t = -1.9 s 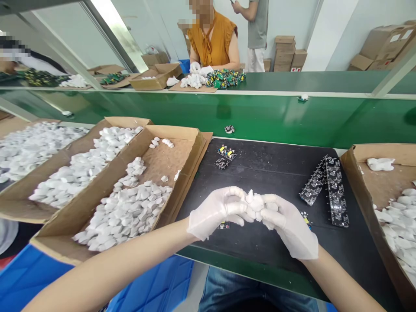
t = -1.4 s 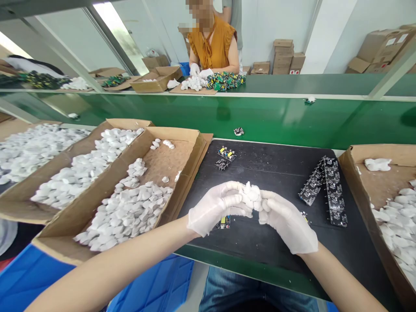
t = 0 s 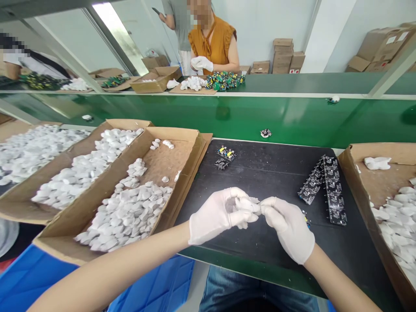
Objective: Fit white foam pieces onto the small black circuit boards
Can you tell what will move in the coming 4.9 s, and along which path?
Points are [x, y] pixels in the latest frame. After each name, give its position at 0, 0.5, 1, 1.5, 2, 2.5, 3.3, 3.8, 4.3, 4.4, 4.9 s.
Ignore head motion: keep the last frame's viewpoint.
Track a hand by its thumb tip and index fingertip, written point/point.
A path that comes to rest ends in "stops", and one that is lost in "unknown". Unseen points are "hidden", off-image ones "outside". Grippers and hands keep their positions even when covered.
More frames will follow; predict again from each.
small black circuit board: [221, 164] [221, 164] [221, 164] [237, 177] [244, 194] [243, 198] [241, 205] [255, 192] [249, 208] [249, 208] [250, 218]
large white foam lump: [248, 207] [232, 194] [218, 183] [207, 173] stops
small white foam piece: hidden [263, 203] [258, 204] [258, 196] [259, 200] [254, 204] [252, 215] [258, 200] [256, 212] stops
left hand: [258, 215]/[249, 205] [214, 179]/[214, 179] [223, 172]/[222, 158] [231, 164]/[236, 166] [252, 210]/[254, 186] [245, 198]/[242, 216] [254, 211]/[254, 222] [248, 203]/[245, 189] [253, 225]/[258, 200] [252, 224]/[258, 199] [255, 232]/[263, 212]
right hand: [265, 206]/[259, 216] [272, 206]/[270, 203] [264, 206]/[258, 195] [265, 188]/[257, 178] [258, 200]/[254, 193] [259, 209]/[258, 198] [241, 225]/[237, 200] [257, 197]/[255, 186] [255, 206]/[244, 199] [256, 205]/[244, 200] [253, 206]/[243, 209]

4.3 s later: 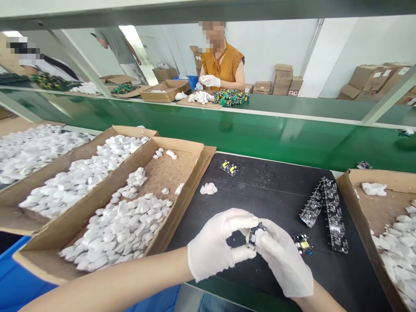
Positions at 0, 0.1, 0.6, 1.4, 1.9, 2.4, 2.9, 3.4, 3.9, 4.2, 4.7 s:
small black circuit board: [256, 236] [256, 235] [256, 246] [252, 236] [253, 243] [252, 249] [253, 232] [257, 239] [251, 245] [249, 243] [250, 255]
small white foam piece: [260, 237] [260, 237] [258, 237] [255, 237] [257, 242] [257, 248] [257, 238] [254, 243] [247, 250] [246, 250] [247, 270]
left hand: [256, 251]/[262, 224] [255, 250]/[262, 223] [257, 259]/[266, 237] [256, 251]/[260, 223] [258, 263]/[261, 230] [257, 277]/[259, 238] [250, 244]/[261, 224] [254, 260]/[263, 225] [259, 266]/[260, 239] [255, 269]/[254, 240] [260, 256]/[261, 249]
right hand: [261, 232]/[247, 222] [261, 231]/[248, 223] [257, 231]/[246, 232] [253, 232]/[244, 236] [251, 245]/[241, 245] [245, 252]/[247, 255] [261, 239]/[255, 249] [250, 239]/[244, 247] [252, 246]/[242, 257] [253, 242]/[248, 260] [253, 244]/[246, 272]

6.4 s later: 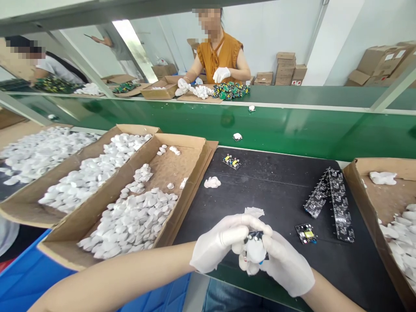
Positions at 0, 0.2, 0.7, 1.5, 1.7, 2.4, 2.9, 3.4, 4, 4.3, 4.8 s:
small black circuit board: [255, 245] [255, 246] [253, 245] [249, 244] [253, 241] [253, 235] [253, 234] [252, 243] [256, 243] [252, 236] [255, 233]
small white foam piece: [255, 250] [255, 253] [253, 255] [252, 244] [255, 242] [255, 238] [256, 236] [258, 245] [259, 243] [256, 238] [257, 234]
left hand: [253, 228]/[268, 234] [259, 234]/[269, 234] [262, 241]/[267, 239] [266, 255]/[273, 233] [266, 253]/[274, 229] [261, 255]/[271, 227] [264, 260]/[269, 230] [266, 262]/[267, 237] [265, 275]/[270, 231] [264, 266]/[269, 228] [261, 255]/[270, 223]
right hand: [261, 233]/[249, 264] [262, 236]/[249, 267] [260, 240]/[250, 265] [246, 234]/[243, 245] [246, 239]/[239, 246] [256, 229]/[248, 242] [250, 232]/[239, 235] [255, 233]/[258, 247] [248, 246]/[240, 246] [254, 239]/[240, 244] [248, 236]/[241, 232]

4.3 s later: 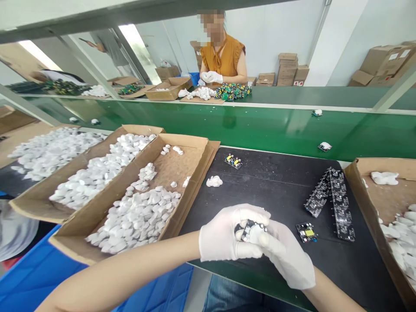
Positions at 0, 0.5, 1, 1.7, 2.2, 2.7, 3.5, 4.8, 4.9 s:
small black circuit board: [253, 231] [255, 229] [253, 230] [258, 218] hidden hidden [348, 156] stops
large white foam lump: [214, 181] [214, 181] [214, 181] [214, 181] hidden hidden [255, 209] [256, 199] [254, 209]
small white foam piece: [256, 233] [257, 230] [255, 233] [255, 220] hidden hidden [349, 154] stops
left hand: [264, 261]/[270, 224] [261, 251]/[270, 220] [262, 258]/[270, 222] [239, 187]/[246, 179] [220, 185]/[219, 177] [232, 179]/[231, 175] [250, 213]/[249, 198] [249, 209]/[253, 204] [255, 218]/[260, 212]
right hand: [255, 234]/[241, 240] [248, 232]/[242, 229] [261, 231]/[245, 236] [251, 221]/[252, 209] [278, 138]/[281, 136] [276, 152]/[276, 151] [260, 204]/[253, 203] [257, 206]/[252, 194] [252, 212]/[247, 204]

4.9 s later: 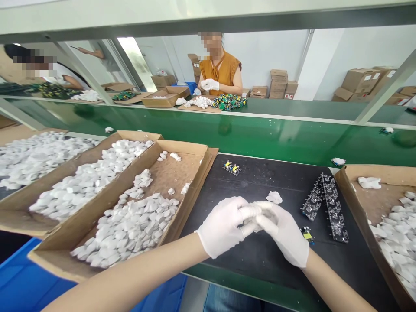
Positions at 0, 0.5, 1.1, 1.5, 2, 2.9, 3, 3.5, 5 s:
large white foam lump: [255, 213] [256, 223] [257, 213] [254, 212] [256, 211] [257, 206] [257, 206] [254, 207] [250, 217]
left hand: [256, 222]/[261, 216] [251, 230]/[252, 220] [258, 216]/[257, 214] [257, 212]/[254, 211] [248, 200]/[259, 203] [254, 203]/[251, 202] [254, 202]/[252, 203] [258, 209]/[255, 206] [257, 227]/[249, 218]
right hand: [254, 215]/[249, 208] [270, 201]/[267, 205] [261, 211]/[267, 211] [266, 204]/[266, 217] [265, 203]/[260, 207] [260, 211]/[255, 196] [262, 209]/[256, 195] [264, 210]/[263, 193] [252, 221]/[254, 227]

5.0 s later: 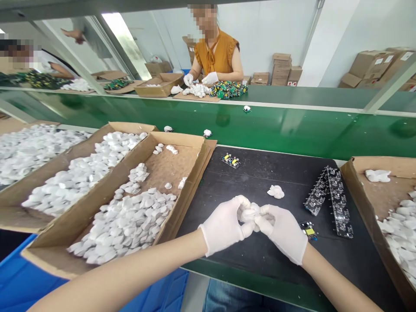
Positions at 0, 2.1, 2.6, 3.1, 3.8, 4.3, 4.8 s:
large white foam lump: [251, 214] [393, 182] [381, 182] [378, 177] stops
left hand: [258, 224]/[250, 215] [409, 174]/[401, 170] [381, 190]/[376, 184] outside [285, 245]/[282, 235] unknown

